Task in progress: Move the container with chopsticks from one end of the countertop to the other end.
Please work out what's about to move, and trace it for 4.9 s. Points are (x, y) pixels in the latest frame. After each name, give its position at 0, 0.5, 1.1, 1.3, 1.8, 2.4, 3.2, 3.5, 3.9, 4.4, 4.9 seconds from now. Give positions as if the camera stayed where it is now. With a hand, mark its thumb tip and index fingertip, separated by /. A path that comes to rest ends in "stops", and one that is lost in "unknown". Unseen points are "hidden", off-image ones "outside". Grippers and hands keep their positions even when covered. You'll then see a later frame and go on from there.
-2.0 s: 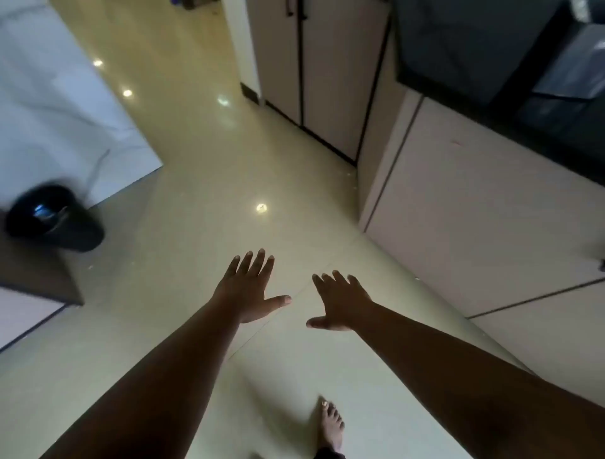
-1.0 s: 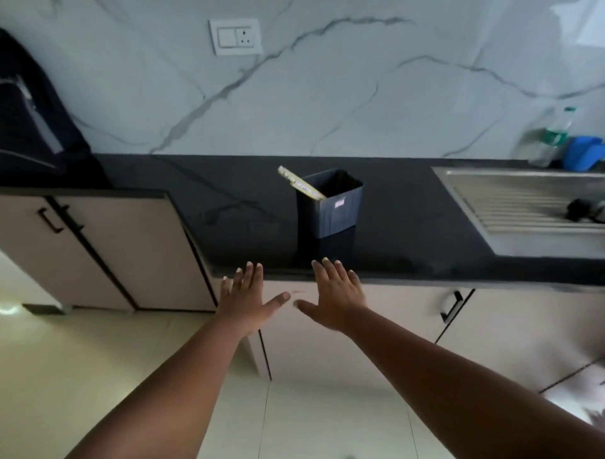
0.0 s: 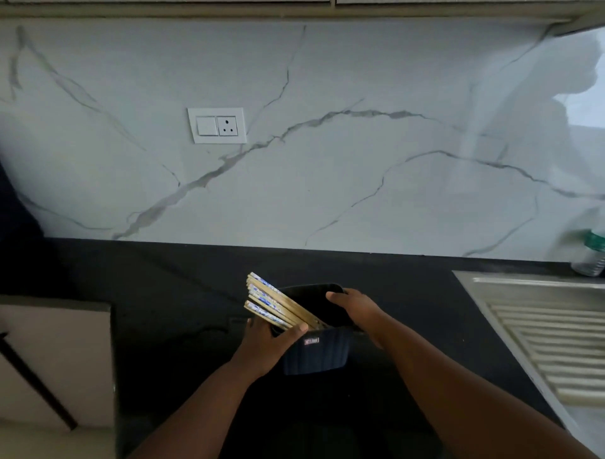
dark ribbed plastic container: (315, 331) (312, 323) (304, 377) (282, 434) hidden hidden hidden hidden hidden hidden hidden
bunch of wooden chopsticks: (282, 305) (281, 298) (266, 368) (240, 439) hidden hidden hidden hidden hidden hidden hidden
left hand: (305, 326)/(298, 313) (306, 319)/(295, 306) (293, 379)/(272, 373) (268, 452)/(243, 431) unknown
right hand: (327, 294)/(330, 295) (323, 300)/(329, 290) (307, 341)/(306, 329) (286, 390)/(285, 366) unknown

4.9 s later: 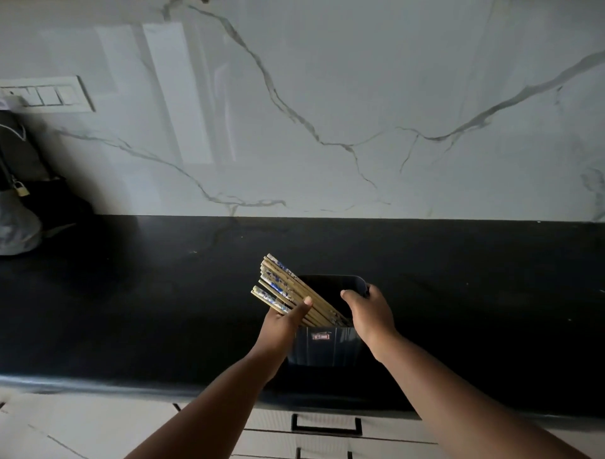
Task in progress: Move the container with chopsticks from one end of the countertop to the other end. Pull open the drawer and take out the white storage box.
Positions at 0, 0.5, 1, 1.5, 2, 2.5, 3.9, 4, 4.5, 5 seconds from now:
dark ribbed plastic container: (327, 324) (324, 293) stops
kitchen drawer with black handle: (325, 423) (325, 423) (325, 423) (325, 423) (327, 424) (327, 436) outside stops
bunch of wooden chopsticks: (295, 295) (294, 263) stops
left hand: (310, 301)/(310, 298) (308, 268)/(307, 269) (288, 305)/(259, 269) (283, 355)/(259, 314) (280, 349)/(256, 309) (278, 347)/(254, 310) (275, 353)/(259, 315) (277, 354)/(258, 316) (270, 436)/(250, 405) (273, 450)/(253, 440)
right hand: (344, 290)/(350, 288) (345, 266)/(355, 262) (361, 271)/(379, 270) outside/(306, 455) (320, 435)/(318, 427) (322, 439)/(320, 439) outside outside (364, 437)/(388, 422) outside/(390, 451)

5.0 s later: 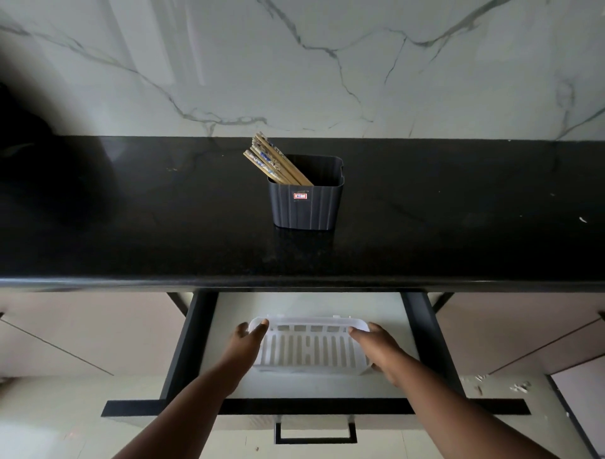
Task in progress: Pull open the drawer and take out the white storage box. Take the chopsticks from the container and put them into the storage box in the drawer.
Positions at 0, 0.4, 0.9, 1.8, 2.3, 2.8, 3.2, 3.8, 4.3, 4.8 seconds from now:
dark ribbed plastic container: (306, 193) (306, 193) (306, 193) (304, 210) (292, 205) stops
bunch of wooden chopsticks: (276, 162) (276, 162) (276, 162) (279, 173) (262, 171) stops
pair of blue-patterned wooden chopsticks: hidden hidden hidden hidden hidden hidden (281, 118) (279, 56) (258, 71) (271, 108)
left hand: (267, 321)/(249, 320) (284, 298)/(283, 291) (246, 141)/(251, 158) (247, 169)/(278, 194) (262, 192)/(258, 195) (275, 247)/(237, 211) (245, 159)/(216, 125) (286, 101)/(293, 93) (271, 98)/(288, 87) (283, 114)/(296, 112)
right hand: (350, 325)/(364, 322) (320, 290)/(337, 302) (323, 158)/(346, 159) (329, 175)/(348, 179) (285, 194)/(287, 181) (260, 183)/(265, 183) (279, 93)/(283, 98) outside (287, 143)/(269, 144) (288, 168)/(273, 170)

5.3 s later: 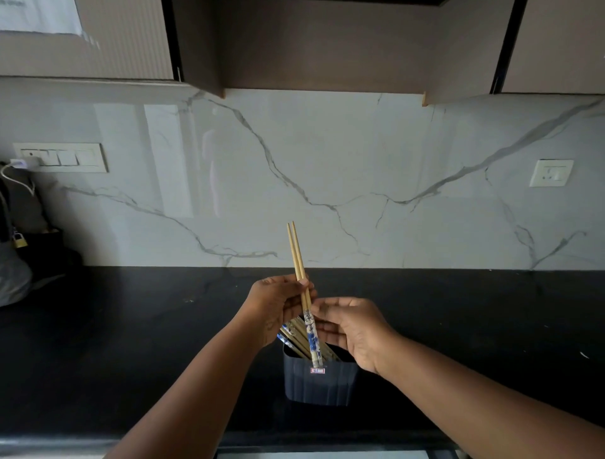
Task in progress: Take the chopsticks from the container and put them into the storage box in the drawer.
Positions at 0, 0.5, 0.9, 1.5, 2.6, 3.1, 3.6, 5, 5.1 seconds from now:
pair of blue-patterned wooden chopsticks: (305, 296) (308, 312) (318, 447) outside outside outside stops
left hand: (306, 285)/(310, 285) (308, 301)/(312, 303) (257, 350)/(244, 324) (281, 400)/(259, 365) (282, 400)/(260, 364) (281, 399)/(259, 363) (280, 399)/(259, 362) (300, 261)/(314, 262) (303, 261)/(318, 264)
right hand: (310, 311)/(310, 309) (306, 338)/(305, 340) outside outside outside (293, 331)/(293, 331) (281, 319)/(286, 322) (316, 296)/(300, 290) (318, 312)/(302, 311)

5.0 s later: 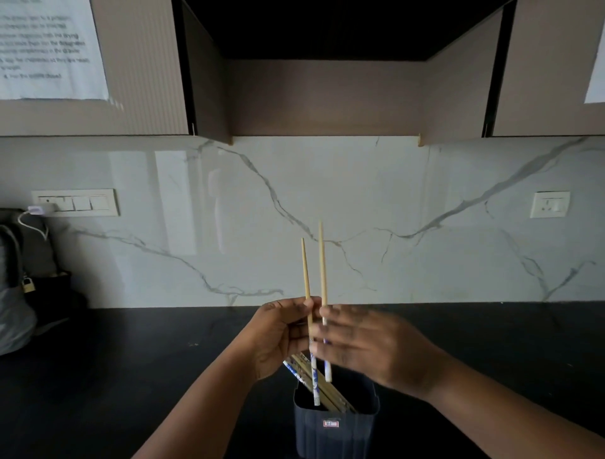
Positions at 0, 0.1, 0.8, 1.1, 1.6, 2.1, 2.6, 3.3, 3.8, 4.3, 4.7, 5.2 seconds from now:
pair of blue-patterned wooden chopsticks: (318, 312) (317, 321) (314, 325) (315, 329) (317, 342) outside outside outside outside stops
pair of blue-patterned wooden chopsticks: hidden hidden hidden hidden hidden hidden hidden hidden hidden hidden (331, 334) (330, 318)
left hand: (311, 306)/(326, 307) (314, 306)/(329, 309) (316, 320)/(321, 315) (315, 322)/(322, 321) (317, 333)/(323, 329) (263, 387)/(263, 393) (289, 447)/(263, 411) (289, 446)/(264, 410) (288, 445)/(262, 407) (288, 445)/(261, 406) (284, 433)/(255, 406) (336, 309)/(340, 311)
right hand: (330, 345)/(313, 338) (332, 361)/(316, 360) (324, 335)/(327, 320) (315, 348)/(320, 334) (311, 368)/(316, 350) outside outside outside (299, 387)/(299, 393) (292, 362)/(293, 356) (326, 296)/(325, 300) (334, 259)/(330, 258)

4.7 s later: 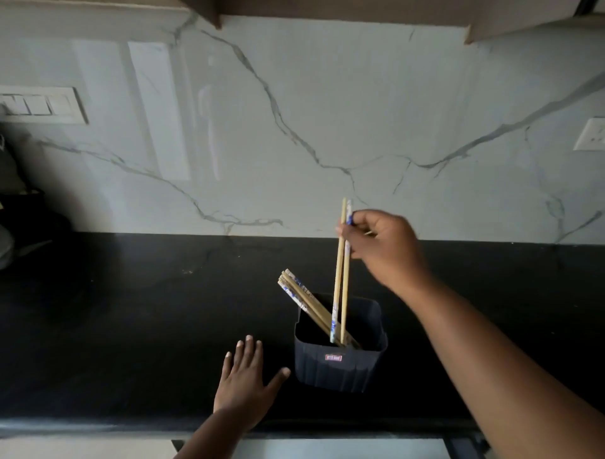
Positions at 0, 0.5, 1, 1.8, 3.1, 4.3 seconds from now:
pair of blue-patterned wooden chopsticks: (342, 271) (346, 252) (324, 239) (318, 259) outside outside
left hand: (282, 362)/(253, 335) (354, 242)/(358, 244) (319, 224)/(333, 227) (318, 241)/(326, 234) (283, 377)/(263, 340) (284, 374)/(264, 338)
right hand: (339, 227)/(337, 231) (356, 178)/(351, 176) (343, 257)/(315, 246) (343, 289)/(321, 264) outside outside

